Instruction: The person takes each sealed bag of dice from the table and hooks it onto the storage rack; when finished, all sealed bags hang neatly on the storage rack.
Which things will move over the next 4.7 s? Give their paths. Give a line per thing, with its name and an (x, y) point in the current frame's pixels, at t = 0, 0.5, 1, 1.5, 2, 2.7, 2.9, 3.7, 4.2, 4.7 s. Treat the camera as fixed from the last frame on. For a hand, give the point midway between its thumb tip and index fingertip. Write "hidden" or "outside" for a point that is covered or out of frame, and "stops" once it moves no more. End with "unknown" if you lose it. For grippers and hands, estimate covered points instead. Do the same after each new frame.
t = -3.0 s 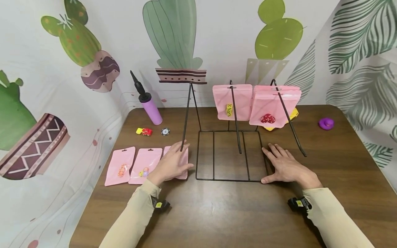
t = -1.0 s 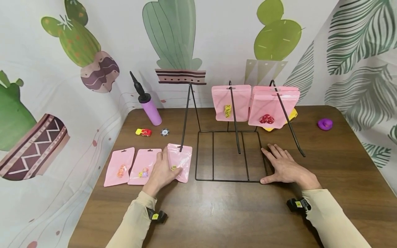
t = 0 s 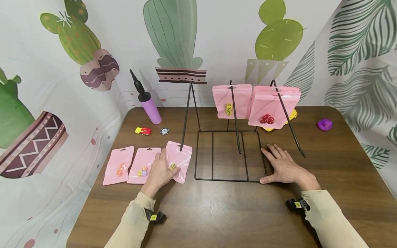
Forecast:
pink bag of yellow dice: (178, 162) (185, 162) (199, 168) (212, 178) (220, 185) (227, 186) (229, 182) (230, 170) (231, 170) (233, 130)
left hand: (172, 158) (179, 158) (193, 165) (205, 174) (210, 180) (216, 181) (217, 177) (219, 166) (220, 164) (225, 124)

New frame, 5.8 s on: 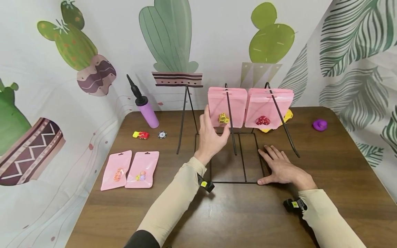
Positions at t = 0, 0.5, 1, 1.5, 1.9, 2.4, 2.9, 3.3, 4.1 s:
left hand: (218, 116) (210, 131) (186, 147) (168, 157) (151, 165) (144, 168) (145, 169) (144, 170) (142, 169)

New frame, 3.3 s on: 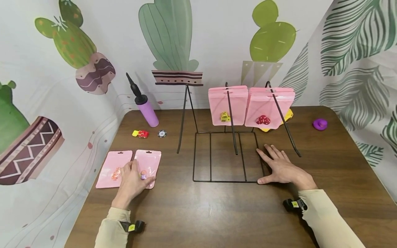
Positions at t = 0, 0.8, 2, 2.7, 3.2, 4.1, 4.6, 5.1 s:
pink bag of multicolored dice: (146, 169) (146, 169) (156, 171) (169, 181) (176, 182) (177, 171) (177, 172) (180, 150)
left hand: (144, 169) (141, 168) (153, 169) (163, 178) (167, 180) (169, 169) (171, 168) (177, 145)

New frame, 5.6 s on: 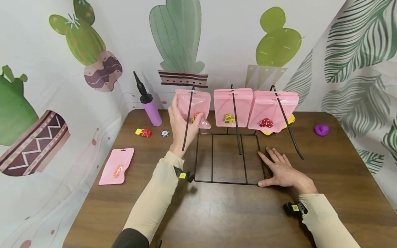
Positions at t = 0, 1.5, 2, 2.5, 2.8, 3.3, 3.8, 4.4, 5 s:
left hand: (190, 104) (176, 125) (153, 144) (133, 156) (124, 160) (118, 165) (116, 166) stops

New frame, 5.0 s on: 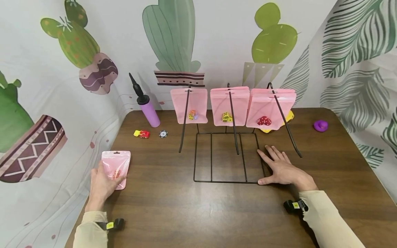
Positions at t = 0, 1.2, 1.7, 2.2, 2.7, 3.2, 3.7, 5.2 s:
pink bag of orange dice: (115, 169) (138, 166) (150, 166) (163, 170) (170, 175) (176, 175) (176, 170) (189, 112)
left hand: (113, 170) (133, 164) (146, 165) (158, 169) (166, 173) (170, 174) (170, 168) (186, 112)

